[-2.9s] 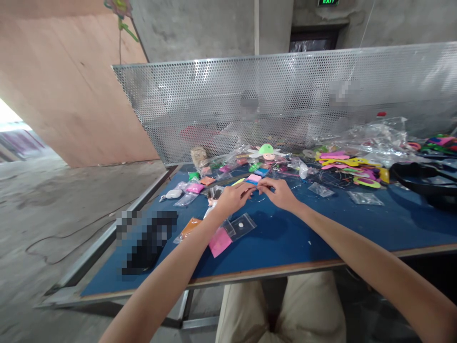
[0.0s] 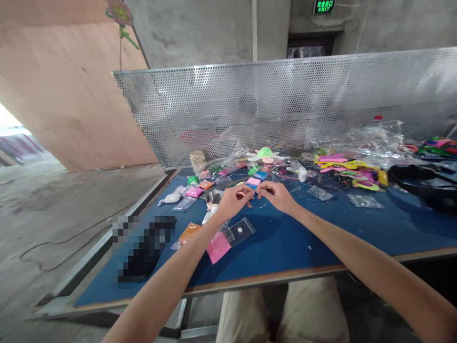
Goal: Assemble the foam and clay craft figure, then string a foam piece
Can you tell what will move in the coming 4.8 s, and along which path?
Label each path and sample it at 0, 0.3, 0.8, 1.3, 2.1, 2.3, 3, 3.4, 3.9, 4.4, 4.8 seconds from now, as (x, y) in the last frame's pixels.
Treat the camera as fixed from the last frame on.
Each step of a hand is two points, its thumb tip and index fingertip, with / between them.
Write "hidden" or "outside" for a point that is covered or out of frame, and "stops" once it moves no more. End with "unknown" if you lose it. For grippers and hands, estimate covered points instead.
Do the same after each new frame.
thin clear string: (258, 197) (258, 197) (258, 205) (256, 207) (254, 205) (253, 203) (255, 198) stops
left hand: (255, 193)/(255, 195) (254, 192)/(256, 198) (258, 205)/(257, 211) (258, 210)/(254, 215) (255, 206)/(251, 211) (249, 205)/(248, 204) (252, 200)/(252, 200) stops
right hand: (259, 190)/(257, 194) (260, 191)/(257, 194) (259, 202)/(257, 204) (257, 205)/(256, 206) (255, 202)/(255, 204) (254, 200)/(253, 204) (258, 191)/(257, 196) (258, 194)/(254, 197) stops

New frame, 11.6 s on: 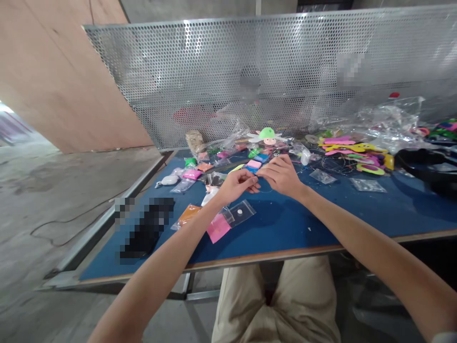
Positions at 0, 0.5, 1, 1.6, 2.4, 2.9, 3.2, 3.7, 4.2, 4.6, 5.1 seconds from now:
thin clear string: (258, 179) (256, 180) (257, 186) (262, 192) (261, 191) (256, 186) (255, 185) (256, 185) (256, 183) (255, 183) (256, 177)
left hand: (260, 179)/(256, 183) (252, 183)/(252, 184) (250, 183)/(251, 183) (254, 183)/(255, 187) (252, 186)/(252, 186) (249, 179)/(251, 183) (249, 178)/(250, 185) (249, 178)/(249, 183) (248, 178)/(248, 182) (247, 180)/(246, 184) (249, 173)/(251, 179)

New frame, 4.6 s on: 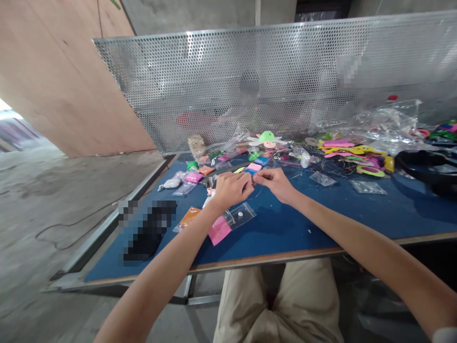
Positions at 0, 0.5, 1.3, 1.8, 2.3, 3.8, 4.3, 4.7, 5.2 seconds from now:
left hand: (248, 182)/(247, 187) (249, 176)/(251, 182) (249, 177)/(252, 176) (249, 177)/(250, 176) (250, 177)/(254, 176) (256, 183)/(257, 185) (254, 186)/(254, 185) stops
right hand: (254, 179)/(253, 183) (259, 171)/(257, 177) (260, 175)/(257, 176) (259, 175)/(256, 174) (261, 174)/(257, 173) (260, 177)/(260, 184) stops

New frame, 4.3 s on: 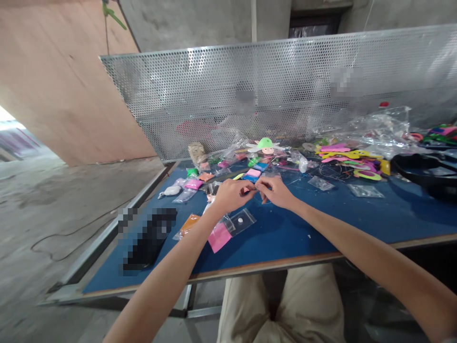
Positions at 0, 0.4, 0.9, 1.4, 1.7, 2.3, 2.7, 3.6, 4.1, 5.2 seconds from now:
right hand: (256, 186)/(257, 192) (256, 186)/(258, 192) (258, 186)/(258, 192) (258, 189)/(260, 197) (257, 187)/(259, 193) (258, 182)/(259, 193) (259, 181)/(259, 187) (258, 182)/(258, 188) (259, 182)/(257, 188) (261, 180)/(258, 181)

